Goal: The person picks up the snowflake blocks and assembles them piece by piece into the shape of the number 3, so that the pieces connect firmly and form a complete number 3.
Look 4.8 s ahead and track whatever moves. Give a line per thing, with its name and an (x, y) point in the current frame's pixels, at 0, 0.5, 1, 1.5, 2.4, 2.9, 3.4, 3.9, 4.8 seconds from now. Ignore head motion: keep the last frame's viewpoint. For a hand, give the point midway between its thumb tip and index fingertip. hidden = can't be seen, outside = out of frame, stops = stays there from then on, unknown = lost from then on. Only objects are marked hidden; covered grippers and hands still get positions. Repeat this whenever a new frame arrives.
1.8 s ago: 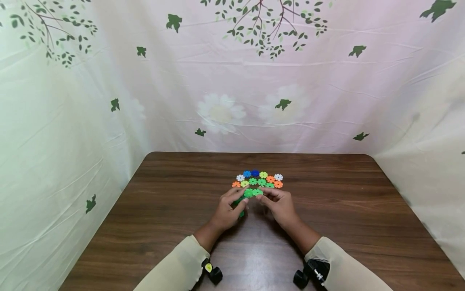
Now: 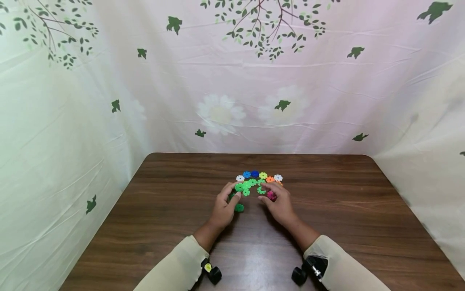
green snowflake block: (262, 190) (262, 190) (262, 190) (262, 190) (259, 189) (257, 188) (255, 186) (253, 187) (250, 190)

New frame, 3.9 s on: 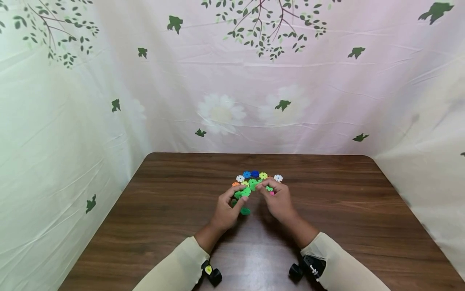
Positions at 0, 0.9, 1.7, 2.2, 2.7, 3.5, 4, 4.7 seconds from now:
green snowflake block assembly: (238, 198) (241, 199) (229, 195) stops
green snowflake block: (253, 187) (250, 190) (239, 184) (236, 183) (234, 182) stops
left hand: (250, 193) (252, 195) (239, 188) (237, 187) (235, 183) stops
right hand: (260, 189) (256, 193) (259, 187) (260, 185) (254, 184) (249, 194) stops

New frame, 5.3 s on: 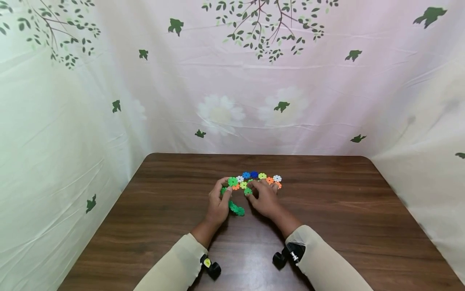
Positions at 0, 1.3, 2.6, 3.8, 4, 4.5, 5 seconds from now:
green snowflake block: (248, 192) (248, 183) (247, 183) (242, 183) (241, 181) stops
right hand: (249, 192) (249, 182) (247, 183) (249, 182) (255, 179) (267, 179) (271, 183)

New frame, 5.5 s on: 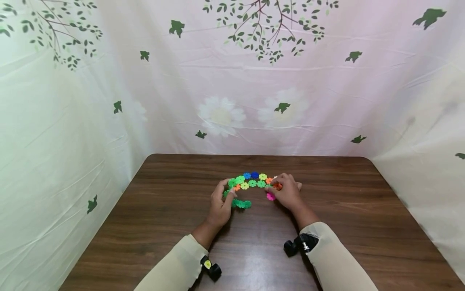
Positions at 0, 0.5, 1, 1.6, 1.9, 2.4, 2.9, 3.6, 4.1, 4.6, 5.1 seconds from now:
green snowflake block: (267, 188) (269, 188) (269, 186) (264, 183) (260, 181) (256, 180) (254, 181) (251, 181) (248, 184) stops
right hand: (271, 189) (272, 189) (273, 189) (267, 187) (265, 183) (261, 184) (259, 185) (256, 183) (252, 187) stops

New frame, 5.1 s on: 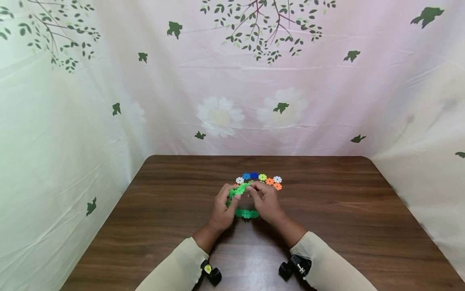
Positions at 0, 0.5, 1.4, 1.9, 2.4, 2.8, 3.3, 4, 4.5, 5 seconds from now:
green snowflake block: (246, 187) (243, 185) (237, 181) stops
left hand: (243, 192) (242, 188) (237, 184) stops
right hand: (249, 191) (249, 187) (268, 179) (266, 184) (265, 184) (264, 185) (265, 186) (266, 186) (265, 182) (262, 181)

